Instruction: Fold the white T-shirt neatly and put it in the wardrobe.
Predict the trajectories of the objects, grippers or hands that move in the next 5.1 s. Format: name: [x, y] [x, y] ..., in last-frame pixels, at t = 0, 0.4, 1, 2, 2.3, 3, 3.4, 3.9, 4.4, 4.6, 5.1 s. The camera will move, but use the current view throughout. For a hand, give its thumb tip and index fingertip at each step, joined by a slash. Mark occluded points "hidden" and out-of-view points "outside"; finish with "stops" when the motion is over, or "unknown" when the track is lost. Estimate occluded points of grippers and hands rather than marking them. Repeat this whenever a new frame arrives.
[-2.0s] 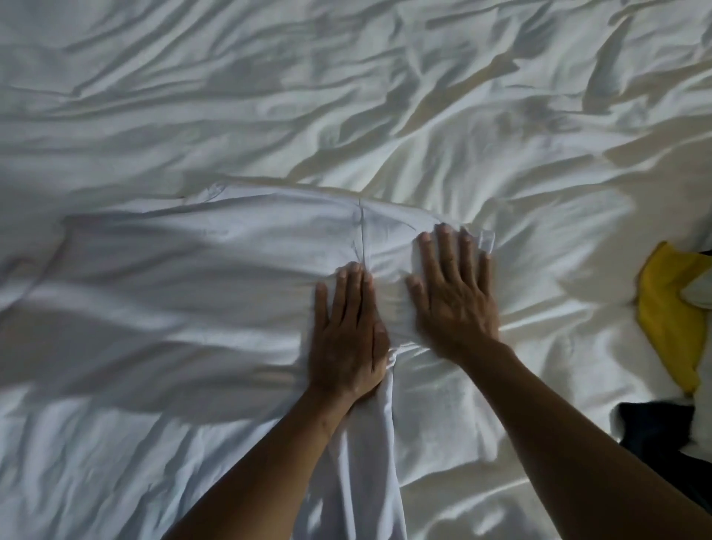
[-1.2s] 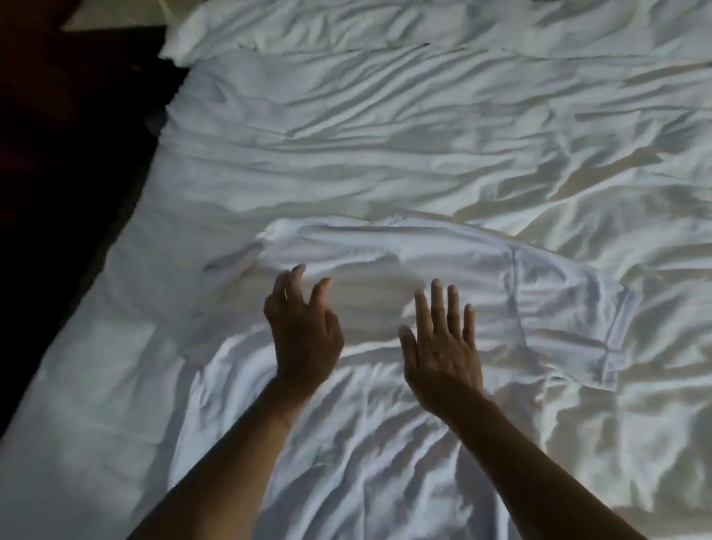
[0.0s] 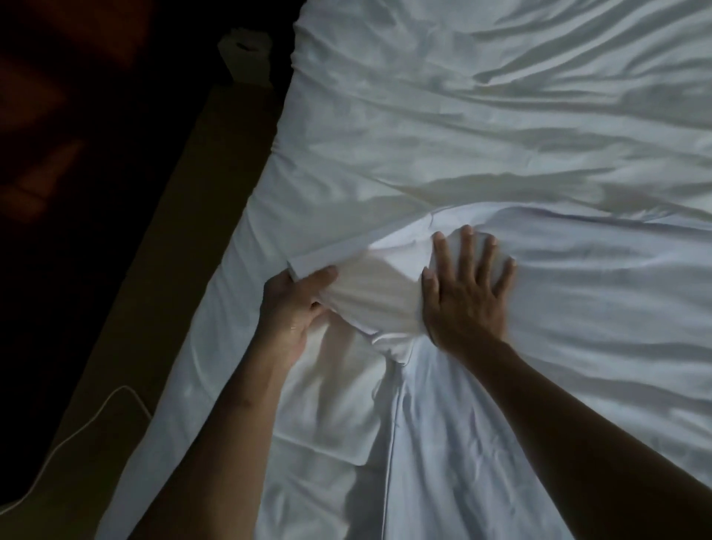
white T-shirt with colourful print: [595, 406] [600, 405] [608, 424] [608, 424] [608, 424] [637, 526] outside [631, 538] outside outside outside
left hand: [339, 278]/[331, 258] [355, 316]/[347, 317] [386, 274]/[381, 244] [451, 251]/[440, 210] [433, 416]/[381, 386] outside outside outside outside outside outside
right hand: [433, 273]/[446, 236] [433, 273]/[447, 236] [432, 271]/[448, 234] [501, 270]/[518, 232] [487, 453]/[507, 400] outside outside outside outside outside outside

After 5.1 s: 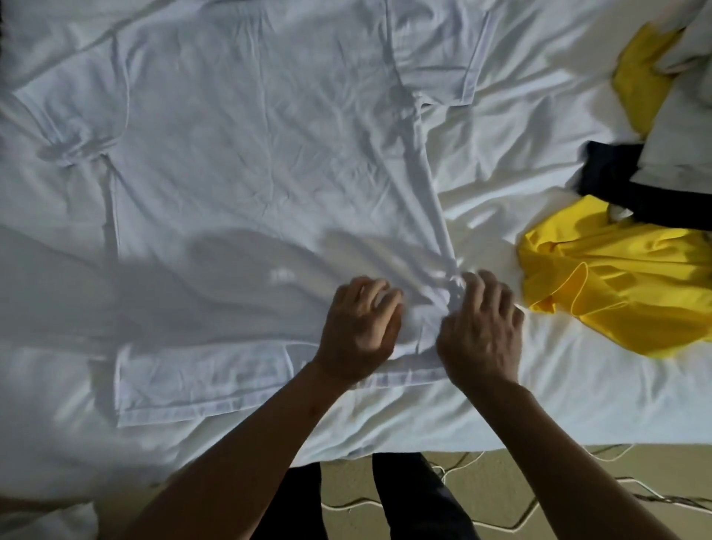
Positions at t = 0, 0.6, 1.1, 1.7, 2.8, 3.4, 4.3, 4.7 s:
white T-shirt with colourful print: [273, 195] [270, 191] [270, 191] [276, 154] [240, 184] [241, 200] [225, 219] [219, 220]
left hand: [394, 301]/[390, 293] [373, 256]/[364, 220] [379, 163]/[375, 173] [407, 106]/[399, 110] [297, 138]/[301, 138] [300, 140]/[301, 140] [298, 308]/[293, 338] [288, 238]/[278, 276]
right hand: [455, 315]/[468, 280] [403, 265]/[414, 225] [437, 167]/[440, 149] [398, 0]/outside [301, 65]/[299, 49] [341, 234]/[357, 228] [330, 327]/[344, 287] [331, 319]/[351, 265]

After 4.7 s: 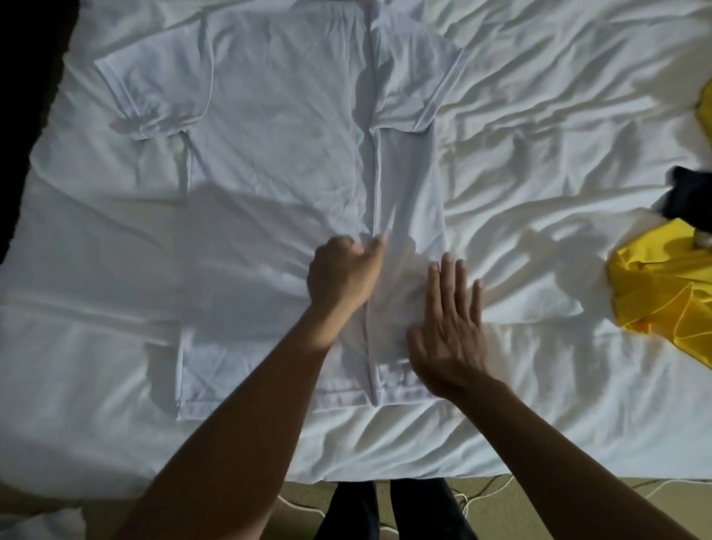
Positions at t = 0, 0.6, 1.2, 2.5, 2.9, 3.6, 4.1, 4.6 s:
white T-shirt with colourful print: [314, 206] [315, 197] [320, 203] [302, 141] [351, 189] [333, 195] [334, 188] [336, 193]
left hand: [381, 232]/[363, 271] [347, 208]/[342, 233] [225, 158]/[198, 164] [230, 112]/[227, 127] [300, 167]/[293, 147] [233, 332]/[228, 313] [231, 317]/[229, 311] [254, 318]/[256, 345]
right hand: [417, 322]/[439, 266] [406, 306]/[426, 266] [273, 154]/[287, 118] outside [299, 63]/[305, 63] [279, 225]/[279, 231] [279, 299]/[285, 310] [314, 301]/[318, 310]

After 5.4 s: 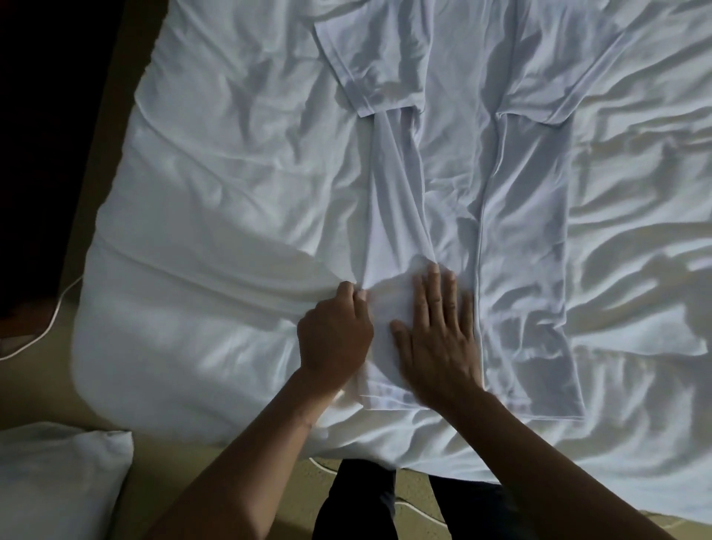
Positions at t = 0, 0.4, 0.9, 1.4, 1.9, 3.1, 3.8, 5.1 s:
white T-shirt with colourful print: [469, 178] [468, 183] [466, 171] [470, 145] [471, 143] [477, 125] [474, 132] [469, 146]
left hand: [360, 289]/[353, 300] [353, 174]/[356, 163] [373, 106]/[380, 93] [394, 34]/[372, 35] [415, 42]/[412, 51] [480, 19]/[475, 11] [572, 97]/[546, 87] [526, 53]/[492, 77]
right hand: [400, 320]/[427, 277] [425, 172]/[435, 141] [438, 101]/[437, 94] [410, 87]/[409, 109] [463, 97]/[473, 111] [562, 46]/[556, 45] outside/[604, 16] outside

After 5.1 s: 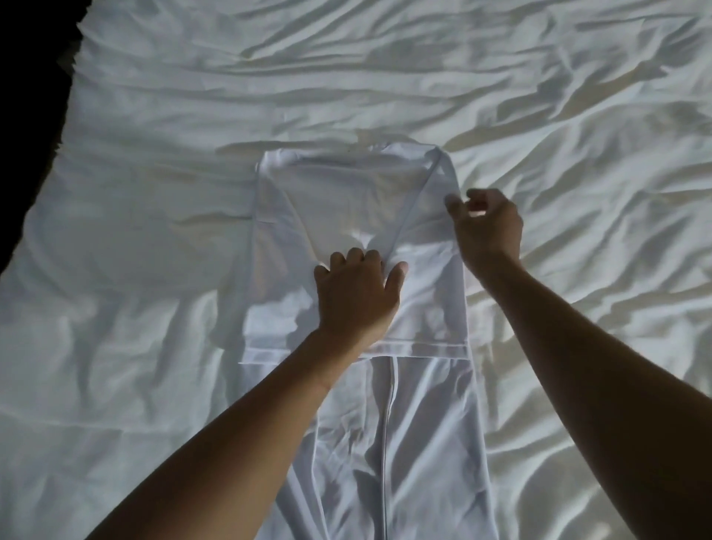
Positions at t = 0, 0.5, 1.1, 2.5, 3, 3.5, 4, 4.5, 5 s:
white T-shirt with colourful print: [358, 362] [358, 351] [365, 384] [359, 445] [351, 399] [357, 319] [356, 281] stops
left hand: [399, 263]/[374, 276] [378, 273]/[364, 290] [367, 312]/[352, 265] outside [248, 493]/[257, 494] [263, 274]/[257, 278] [269, 176]/[265, 174] [269, 163]/[244, 152] [311, 217]/[295, 184]
right hand: [454, 190]/[466, 193] [426, 169]/[432, 178] [403, 350]/[419, 307] outside [483, 478]/[455, 451] [441, 259]/[444, 237] [428, 158]/[433, 141] [420, 149]/[444, 127] [385, 225]/[399, 183]

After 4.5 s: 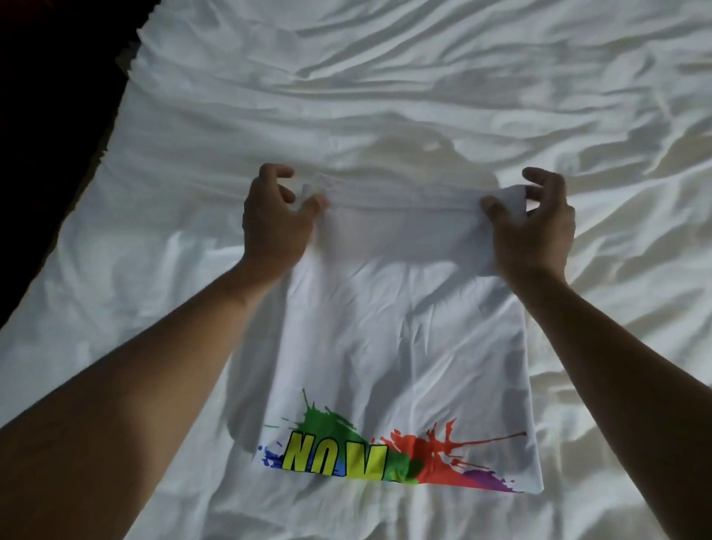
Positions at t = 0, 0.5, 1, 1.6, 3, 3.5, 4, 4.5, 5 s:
white T-shirt with colourful print: [403, 334] [402, 334] [394, 326] [392, 318] [220, 322] [209, 321] [181, 446] [170, 479] [187, 470]
left hand: [318, 197]/[294, 182] [357, 260]/[343, 220] [531, 256]/[476, 261] [494, 261]/[479, 254] [99, 259]/[120, 285] [104, 346]/[111, 364] [22, 472]/[28, 500] [13, 438]/[14, 456] [75, 323]/[74, 333]
right hand: [493, 199]/[522, 176] [441, 279]/[460, 232] [499, 346]/[506, 364] [505, 361]/[504, 378] [154, 367]/[163, 351] [225, 367]/[249, 370] [195, 525]/outside [240, 477]/[271, 488] [280, 349]/[298, 362]

